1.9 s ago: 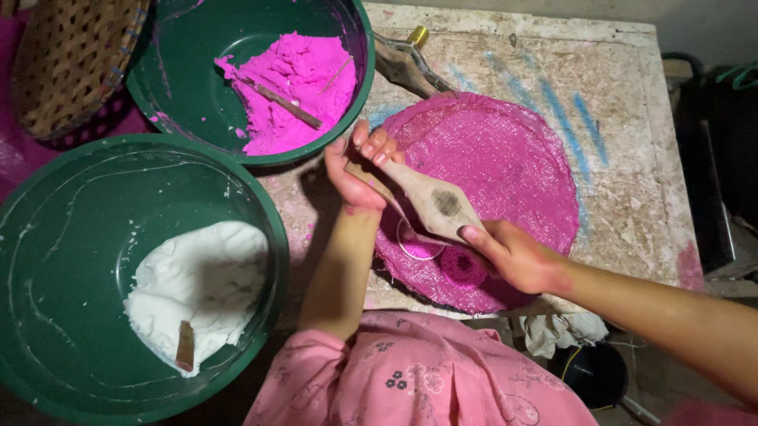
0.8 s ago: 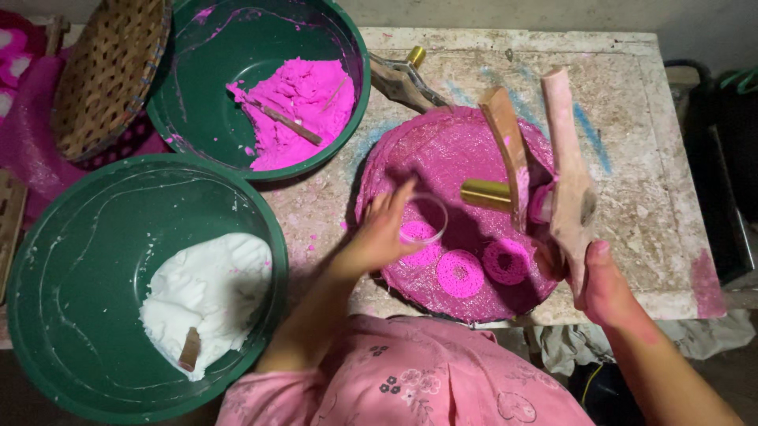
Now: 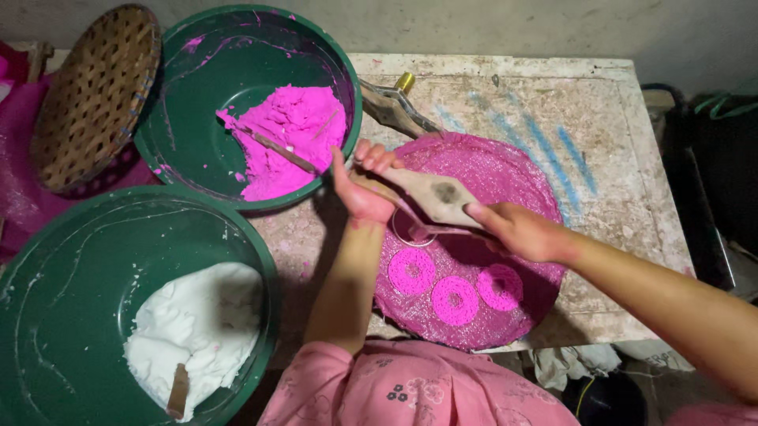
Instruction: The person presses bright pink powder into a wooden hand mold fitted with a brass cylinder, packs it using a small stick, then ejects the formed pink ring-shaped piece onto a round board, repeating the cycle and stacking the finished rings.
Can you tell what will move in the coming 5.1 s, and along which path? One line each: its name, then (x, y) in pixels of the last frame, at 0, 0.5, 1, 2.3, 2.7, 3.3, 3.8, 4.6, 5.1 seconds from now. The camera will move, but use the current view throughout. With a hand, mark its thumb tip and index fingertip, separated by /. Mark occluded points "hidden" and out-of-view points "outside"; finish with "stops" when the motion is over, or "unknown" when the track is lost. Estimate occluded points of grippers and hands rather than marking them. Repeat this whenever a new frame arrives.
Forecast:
wooden press handle with white plunger: (441, 196) (446, 195) (422, 199) (545, 208) (594, 218) (450, 378) (344, 274) (340, 256) (348, 257)
wooden mold handle with brass cylinder: (423, 222) (429, 219) (410, 225) (522, 204) (565, 224) (405, 269) (188, 329) (281, 311) (292, 308)
thin white ring: (415, 225) (415, 225) (415, 225) (413, 218) (454, 176) stops
left hand: (331, 146)/(358, 161) (344, 150)/(369, 166) (325, 152)/(347, 168) (425, 242)/(399, 178) (490, 214)/(490, 127) (407, 404)/(414, 384) (221, 368)/(270, 321) (303, 349)/(309, 341) (309, 345)/(310, 340)
right hand: (472, 209)/(484, 245) (472, 206)/(480, 220) (450, 208)/(459, 227) (563, 243)/(524, 252) (578, 268)/(548, 276) (466, 402)/(474, 358) (404, 224)/(381, 213) (396, 304)/(383, 324) (399, 349)/(366, 342)

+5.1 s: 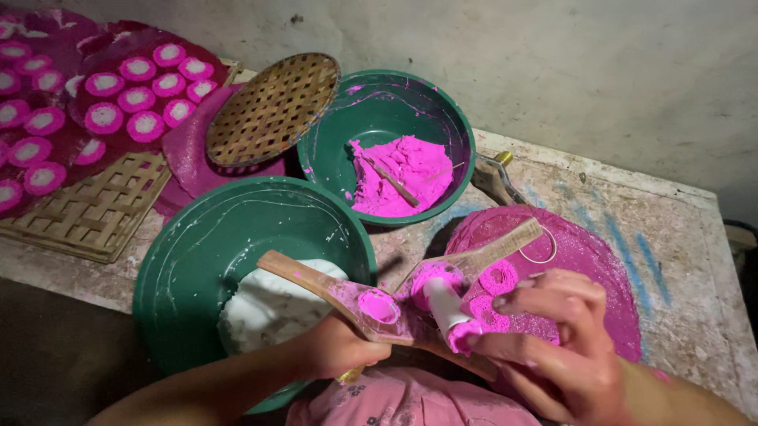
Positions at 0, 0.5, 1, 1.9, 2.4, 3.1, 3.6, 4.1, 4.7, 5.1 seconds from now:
wooden press handle with white plunger: (438, 284) (427, 274) (400, 238) (396, 231) (320, 115) (346, 121) (347, 110) (405, 159) (364, 100) (364, 91)
wooden mold handle with brass cylinder: (377, 314) (373, 302) (348, 283) (341, 285) (317, 169) (338, 171) (337, 161) (368, 189) (350, 144) (358, 136)
pink-stained wooden stick: (394, 185) (394, 185) (394, 185) (394, 185) (383, 171) (412, 188) (439, 204) (419, 195) (397, 185) (411, 181)
left hand: (383, 353)/(385, 348) (384, 335)/(388, 328) (372, 307)/(375, 294) (362, 251)/(345, 220) (344, 163)/(337, 150) (357, 162)/(348, 159) (364, 164)/(349, 139) (383, 191)/(391, 175) (367, 141)/(340, 115) (373, 140)/(348, 101)
right hand: (503, 364)/(486, 343) (460, 338)/(455, 314) (505, 216)/(491, 217) (435, 200)/(434, 185) (396, 178)/(403, 177) (420, 216)/(423, 213) (461, 214)/(447, 213) (413, 197)/(401, 180) (415, 206)/(404, 180) (425, 195)/(415, 177)

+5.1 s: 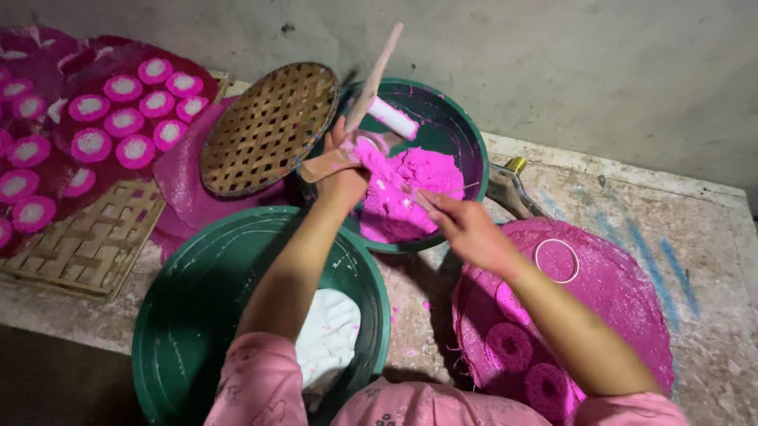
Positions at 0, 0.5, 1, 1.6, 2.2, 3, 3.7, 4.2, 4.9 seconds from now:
wooden press handle with white plunger: (365, 104) (422, 180) (407, 161) (411, 165) (361, 113) (267, 151) (289, 177) (666, 326) (646, 409)
wooden mold handle with brass cylinder: (360, 151) (379, 210) (366, 198) (365, 201) (347, 168) (251, 225) (257, 266) (469, 328) (560, 371)
pink-stained wooden stick: (420, 201) (490, 208) (412, 204) (413, 210) (414, 214) (426, 209) (404, 200) (418, 207) (418, 207)
left hand: (377, 155)/(348, 115) (400, 219)/(398, 188) (391, 205)/(392, 171) (381, 202)/(384, 172) (369, 167)/(347, 133) (286, 233)/(278, 222) (300, 274)/(298, 265) (502, 368)/(507, 334) (547, 400)/(567, 372)
right hand: (436, 215)/(424, 195) (434, 223)/(416, 200) (454, 197)/(442, 174) (420, 217)/(410, 209) (421, 223)/(409, 196) (413, 281)/(415, 280) (437, 247)/(410, 238) (690, 354)/(648, 250) outside/(630, 364)

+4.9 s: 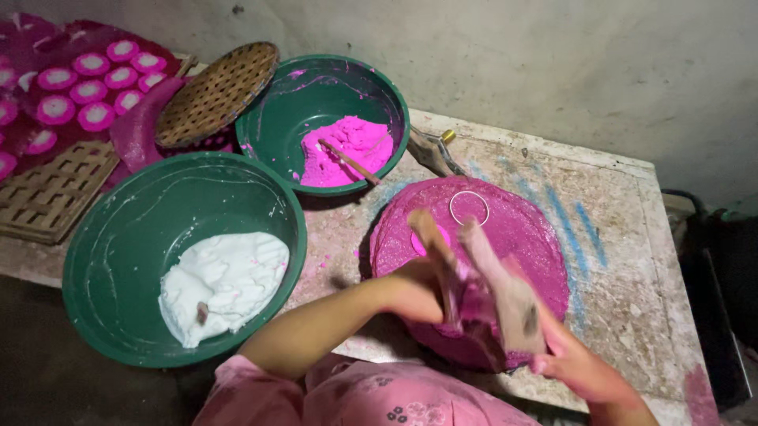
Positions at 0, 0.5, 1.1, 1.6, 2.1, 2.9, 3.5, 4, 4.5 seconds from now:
wooden press handle with white plunger: (516, 310) (606, 340) (582, 332) (583, 344) (485, 298) (452, 247) (438, 247) (472, 246) (512, 247)
wooden mold handle with brass cylinder: (455, 290) (555, 301) (539, 289) (541, 295) (432, 301) (426, 260) (415, 257) (442, 257) (478, 243)
thin white ring: (469, 208) (469, 208) (469, 208) (418, 263) stops
round pink mesh tray: (469, 270) (467, 273) (449, 269) (450, 263) stops
left hand: (447, 320)/(467, 297) (406, 207)/(403, 196) (386, 284)/(353, 244) (409, 292)/(413, 286) (378, 197)/(433, 184) (378, 198)/(385, 200) (367, 194)/(376, 197) (418, 215)/(437, 241) (412, 267)/(416, 223)
right hand: (532, 360)/(512, 280) (537, 378)/(543, 335) (518, 360)/(527, 324) (516, 369)/(525, 335) (505, 316)/(467, 342) (470, 259)/(475, 288) (458, 261)/(463, 292) (494, 265)/(483, 280) (524, 273)/(501, 278)

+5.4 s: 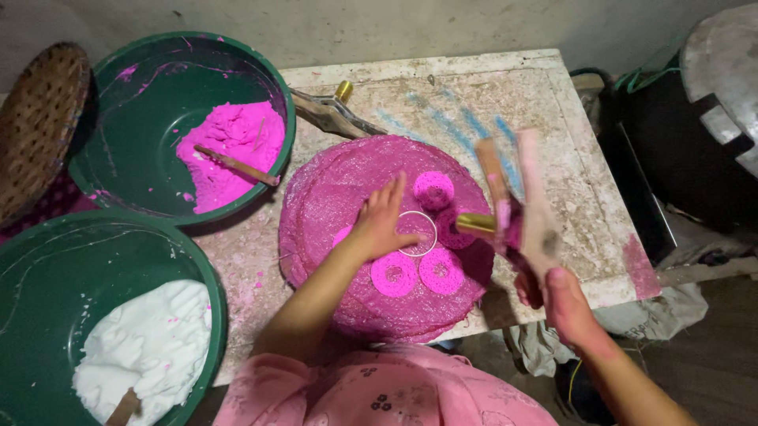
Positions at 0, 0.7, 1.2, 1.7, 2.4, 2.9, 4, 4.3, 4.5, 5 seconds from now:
wooden press handle with white plunger: (541, 237) (423, 213) (429, 200) (453, 201) (577, 211) (411, 340) (220, 168) (196, 155) (186, 153) (178, 124)
wooden mold handle with brass cylinder: (500, 225) (404, 233) (412, 216) (435, 220) (547, 219) (342, 338) (198, 234) (178, 218) (175, 212) (183, 191)
thin white ring: (415, 233) (414, 235) (414, 235) (414, 235) (408, 215) (364, 192) stops
left hand: (429, 240)/(403, 173) (317, 164)/(345, 179) (329, 145)/(355, 162) (361, 161)/(384, 167) (410, 240)/(394, 176) (401, 327)/(419, 305) (224, 237)/(239, 236) (209, 225)/(209, 222) (202, 219)/(202, 212) (201, 179)/(186, 165)
right hand: (558, 268)/(516, 286) (445, 223)/(459, 255) (447, 211)/(454, 213) (483, 205)/(489, 220) (599, 253)/(547, 260) (446, 370)/(463, 312) (214, 159)/(148, 125) (215, 162)/(173, 157) (212, 163)/(190, 150) (210, 187)/(169, 180)

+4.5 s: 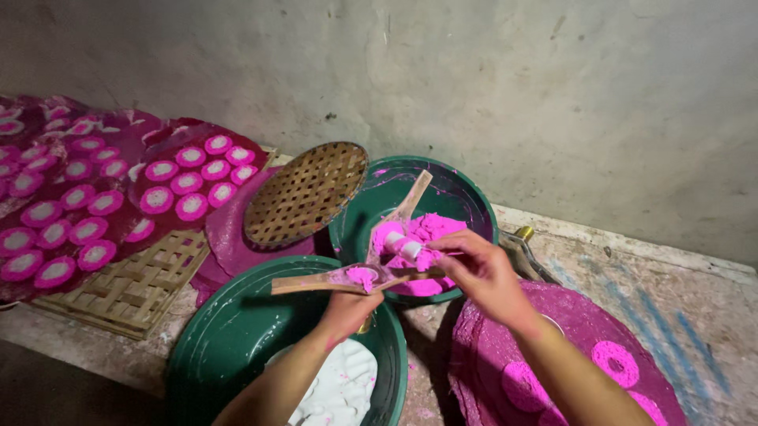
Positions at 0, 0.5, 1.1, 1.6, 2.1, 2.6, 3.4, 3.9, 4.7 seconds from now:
wooden press handle with white plunger: (392, 239) (404, 218) (363, 189) (363, 193) (361, 185) (418, 225) (408, 177) (397, 175) (420, 249)
wooden mold handle with brass cylinder: (361, 279) (380, 267) (363, 234) (364, 240) (358, 229) (385, 255) (386, 225) (389, 231) (383, 283)
pink-stained wooden stick: (464, 277) (464, 277) (483, 250) (465, 257) (445, 265) (479, 240) (443, 234) (442, 247) (419, 290)
left hand: (378, 294)/(380, 288) (399, 263)/(392, 248) (383, 229)/(371, 218) (381, 234)/(367, 221) (374, 223)/(358, 208) (407, 256)/(411, 236) (405, 226)/(397, 206) (406, 236)/(391, 203) (399, 295)/(398, 268)
right hand: (444, 263)/(434, 248) (421, 278)/(397, 261) (428, 244)/(426, 242) (404, 272)/(407, 273) (464, 271)/(453, 274) (437, 261)/(436, 254) (447, 248)/(438, 232) (446, 256)/(439, 239) (454, 301)/(437, 280)

